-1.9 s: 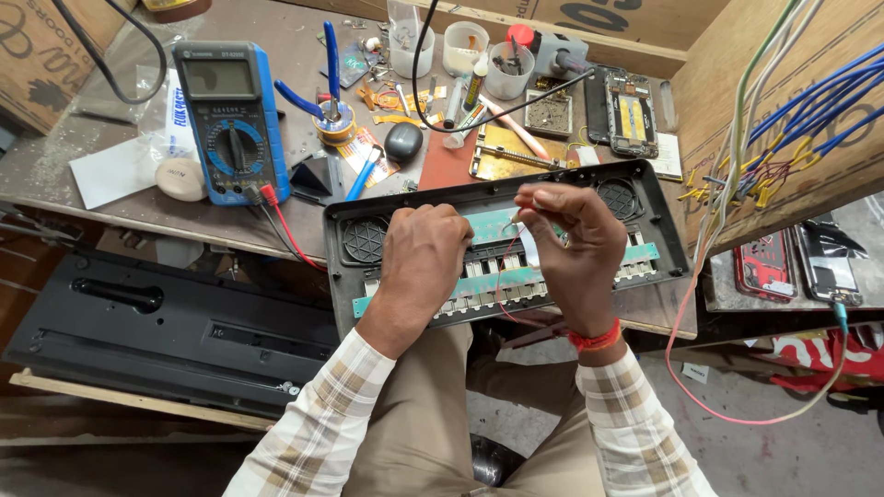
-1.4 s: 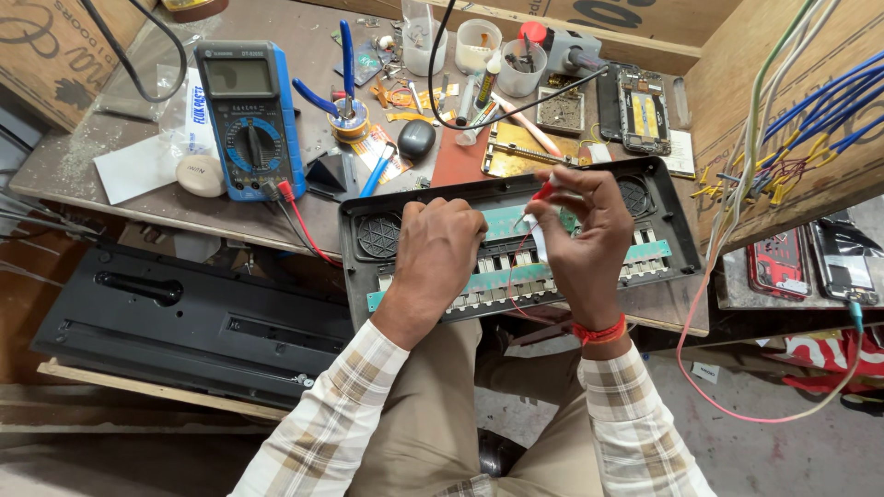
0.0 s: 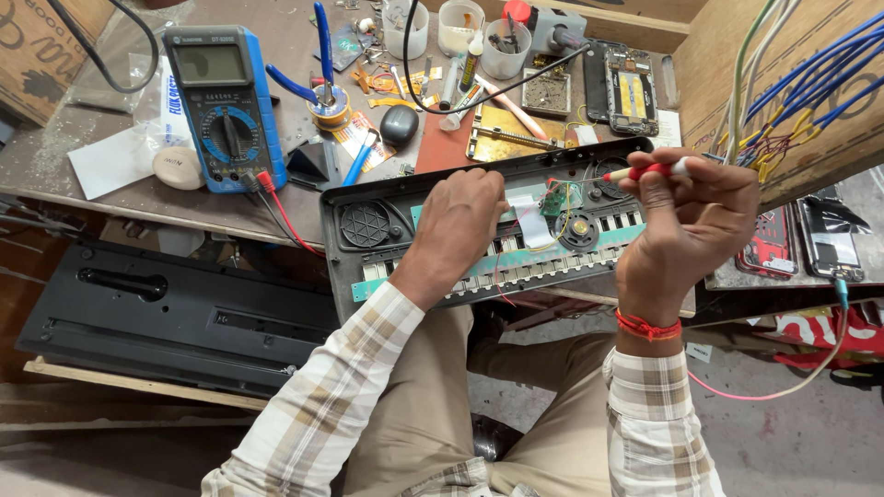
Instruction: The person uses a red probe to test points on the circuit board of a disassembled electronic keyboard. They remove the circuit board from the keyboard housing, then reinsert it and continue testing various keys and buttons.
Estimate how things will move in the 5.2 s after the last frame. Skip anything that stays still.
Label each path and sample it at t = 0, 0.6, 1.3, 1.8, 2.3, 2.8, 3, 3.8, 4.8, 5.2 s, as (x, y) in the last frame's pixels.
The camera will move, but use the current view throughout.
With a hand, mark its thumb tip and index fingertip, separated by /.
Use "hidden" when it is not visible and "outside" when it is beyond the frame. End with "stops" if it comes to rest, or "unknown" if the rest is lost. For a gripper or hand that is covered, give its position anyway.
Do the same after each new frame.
red screwdriver probe with white cap: (638, 173) (593, 159) (585, 159) (580, 159) (541, 134) (552, 113) (567, 126) (533, 108) (511, 115) (507, 117)
left hand: (509, 204)/(494, 201) (283, 248)/(272, 247) (247, 363)/(240, 359) (252, 377)/(246, 366) (264, 274)/(244, 261) (444, 301)/(425, 233) (483, 277)/(452, 172) (550, 295)/(560, 200) (489, 264)/(471, 193) (473, 242)/(457, 164)
right hand: (655, 162)/(697, 162) (623, 141)/(660, 145) unknown

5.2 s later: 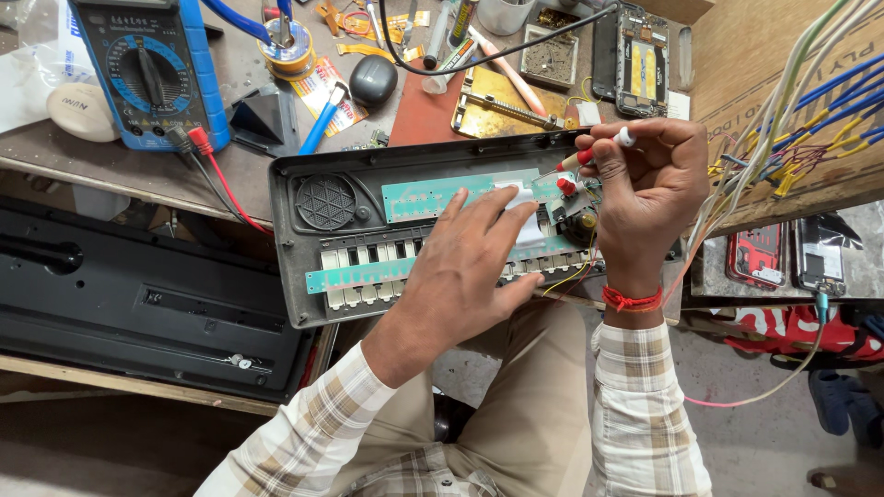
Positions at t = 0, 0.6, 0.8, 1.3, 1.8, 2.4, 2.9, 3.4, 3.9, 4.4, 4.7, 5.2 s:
red screwdriver probe with white cap: (581, 157) (570, 163) (580, 152) (571, 155) (584, 155) (561, 165) (568, 153) (562, 168) (556, 169) (556, 175) (560, 170) (570, 169)
left hand: (537, 280)/(527, 202) (513, 281)/(491, 209) (512, 282)/(488, 211) (509, 285)/(486, 216) (510, 289)/(488, 220) (507, 294)/(484, 220) (507, 297)/(483, 222) (506, 298)/(483, 223) (502, 298)/(481, 224) (502, 298)/(480, 224) (501, 298)/(480, 224) (509, 256)/(486, 217)
right hand: (601, 133)/(630, 135) (585, 146)/(611, 140) (574, 149)/(607, 141) (585, 136)/(613, 139) (572, 150)/(603, 147) (565, 139)/(589, 139) (555, 136)/(599, 138) (562, 136)/(602, 143) (571, 134)/(598, 144) (568, 138)/(603, 147) (570, 154)/(605, 155) (566, 158)/(610, 155)

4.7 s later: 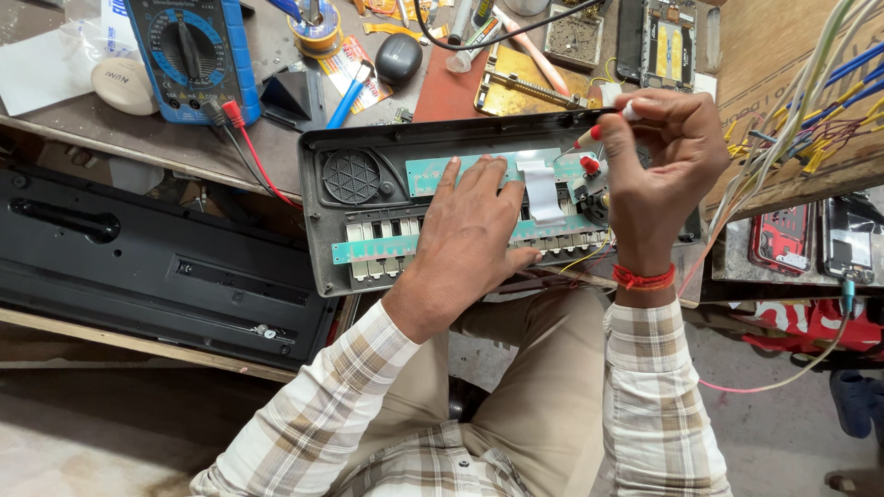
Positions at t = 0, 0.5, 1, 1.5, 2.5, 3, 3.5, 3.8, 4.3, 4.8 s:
red screwdriver probe with white cap: (594, 134) (605, 131) (605, 131) (652, 130) (690, 153) (667, 165) (646, 176) (633, 182) (681, 220) (680, 227)
left hand: (531, 260)/(513, 189) (540, 220)/(520, 182) (549, 152)/(554, 152) (548, 145)/(555, 138) (501, 144)/(481, 141) (239, 332)/(237, 326) (268, 334)/(257, 317) (363, 269)/(348, 240) (443, 202)/(443, 177) (434, 193)/(439, 170)
right hand: (604, 118)/(638, 118) (602, 121)/(645, 116) (605, 119)/(641, 114) (675, 119)/(713, 120) (724, 153)/(766, 163) unknown

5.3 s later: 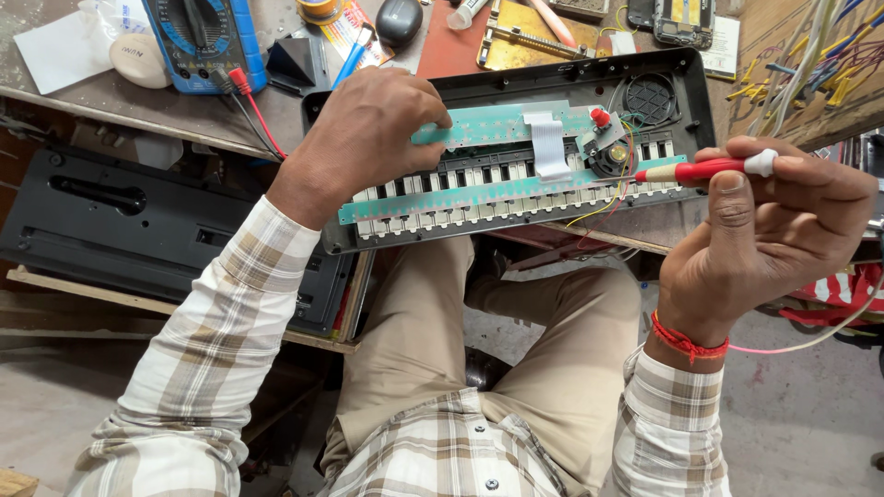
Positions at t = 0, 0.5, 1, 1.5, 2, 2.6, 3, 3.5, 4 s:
red screwdriver probe with white cap: (691, 171) (683, 173) (686, 172) (747, 180) (776, 187) (777, 192) (765, 183) (699, 173) (641, 167)
green circuit board assembly with ribbon cable: (500, 124) (507, 116) (519, 110) (528, 118) (530, 108) (530, 78) (543, 59) (540, 29) (506, 11)
left hand: (434, 142)/(440, 128) (444, 141)/(457, 100) (450, 132)/(465, 95) (445, 140)/(458, 119) (439, 141)/(447, 123) (427, 117)/(432, 105) (433, 102)/(424, 96) (411, 100)/(401, 85) (352, 114)/(324, 109)
right hand: (724, 162)/(779, 175) (717, 161)/(766, 177) (719, 158)/(765, 177) (797, 182)/(846, 194) (830, 201)/(880, 200) (830, 205)/(877, 216) (815, 197)/(858, 204) (744, 172)/(783, 177) (675, 162)/(704, 156)

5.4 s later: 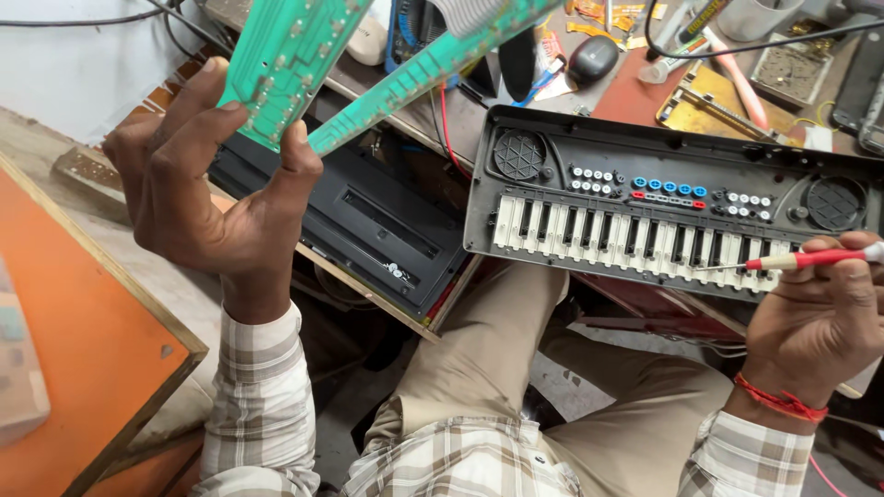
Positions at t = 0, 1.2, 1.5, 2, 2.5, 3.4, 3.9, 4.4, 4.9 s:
red screwdriver probe with white cap: (797, 260) (784, 257) (783, 255) (775, 252) (771, 251) (427, 232) (382, 251) (366, 243) (307, 250)
green circuit board assembly with ribbon cable: (304, 28) (252, 113) (224, 115) (224, 140) (226, 189) (259, 192) stops
left hand: (301, 115)/(239, 119) (251, 207)/(225, 204) (236, 206)/(212, 211) (229, 219)/(209, 225) (234, 253)/(217, 260) (274, 246)/(251, 252) (289, 245)/(258, 239) (284, 249)/(239, 239) (276, 254)/(227, 241)
right hand: (848, 263)/(846, 264) (837, 263)/(821, 271) (832, 263)/(815, 270) (832, 257)/(806, 263) (825, 262)/(803, 257) (449, 236)/(461, 224) (398, 257)/(405, 250) (380, 251)/(387, 243) (321, 259)/(327, 263)

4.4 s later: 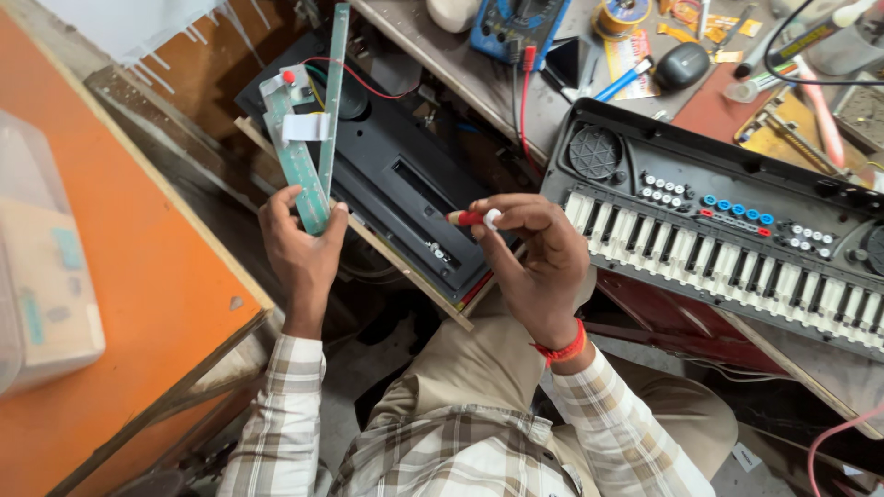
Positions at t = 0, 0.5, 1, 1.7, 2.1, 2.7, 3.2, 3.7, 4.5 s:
red screwdriver probe with white cap: (468, 218) (399, 215) (417, 249) (777, 289) (863, 232) (854, 221) (848, 221) (866, 226) outside
left hand: (342, 209)/(298, 190) (332, 213)/(284, 191) (362, 216)/(320, 183) (625, 276)/(636, 192) (644, 273)/(659, 174) (651, 266)/(665, 160) (620, 264)/(652, 176) (613, 262)/(661, 193) (610, 262)/(653, 186)
right hand: (479, 229)/(495, 221) (409, 227)/(421, 232) (421, 281)/(431, 282) (806, 316)/(846, 355) outside outside outside outside outside

